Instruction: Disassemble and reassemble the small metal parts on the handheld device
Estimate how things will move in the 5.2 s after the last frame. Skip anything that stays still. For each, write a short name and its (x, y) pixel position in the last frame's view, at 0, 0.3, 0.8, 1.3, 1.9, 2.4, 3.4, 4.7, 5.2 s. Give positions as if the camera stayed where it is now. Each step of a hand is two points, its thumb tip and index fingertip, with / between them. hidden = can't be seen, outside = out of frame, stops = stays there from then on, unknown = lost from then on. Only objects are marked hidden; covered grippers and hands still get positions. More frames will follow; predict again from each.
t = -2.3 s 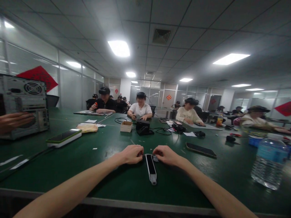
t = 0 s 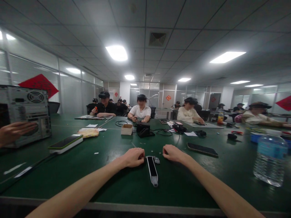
left hand: (143, 159)/(143, 159) (147, 155)/(145, 154) (147, 156)/(148, 156) (148, 158)/(147, 158) (143, 158)/(141, 159) (144, 159)/(143, 160) (140, 156)/(139, 157) (140, 158)/(143, 158) (143, 159)/(144, 158)
right hand: (164, 155)/(165, 155) (154, 152)/(153, 153) (150, 156)/(151, 158) (151, 159)/(150, 158) (159, 156)/(158, 157) (157, 159)/(156, 160) (164, 154)/(161, 152) (167, 152)/(165, 150) unknown

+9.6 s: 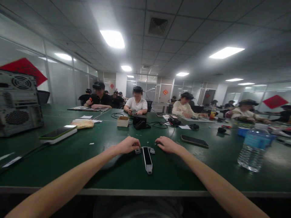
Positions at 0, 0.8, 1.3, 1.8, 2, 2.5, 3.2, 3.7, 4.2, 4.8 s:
right hand: (158, 145)/(156, 144) (154, 146)/(152, 145) (152, 149)/(151, 149) (152, 150)/(151, 150) (152, 149)/(150, 150) (157, 145)/(154, 144) (157, 147)/(157, 147) (154, 149)/(151, 149) (153, 149)/(150, 145) (153, 149)/(150, 146)

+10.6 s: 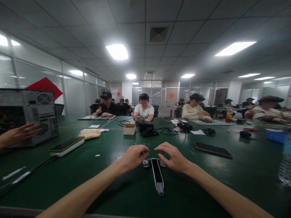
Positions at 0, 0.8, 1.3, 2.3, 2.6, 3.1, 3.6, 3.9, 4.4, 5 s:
left hand: (148, 155)/(149, 153) (147, 162)/(147, 161) (148, 161)/(148, 160) (147, 159)/(147, 159) (147, 160)/(147, 159) (148, 159)/(148, 158) stops
right hand: (160, 155)/(155, 152) (161, 161)/(160, 161) stops

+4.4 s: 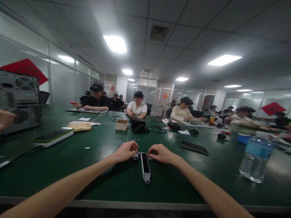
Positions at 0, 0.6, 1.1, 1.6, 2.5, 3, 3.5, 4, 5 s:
white and black handheld device: (145, 166) (145, 166) (145, 166) (145, 166) (145, 166) (145, 166) (145, 166) (145, 166) (173, 143)
right hand: (150, 156)/(149, 156) (150, 156)/(149, 156) (150, 156)/(149, 156) (150, 156)/(149, 156) (150, 156)/(149, 156) (150, 156)/(149, 156) (150, 156)/(149, 156) (141, 167)/(139, 166) (172, 143)/(169, 139)

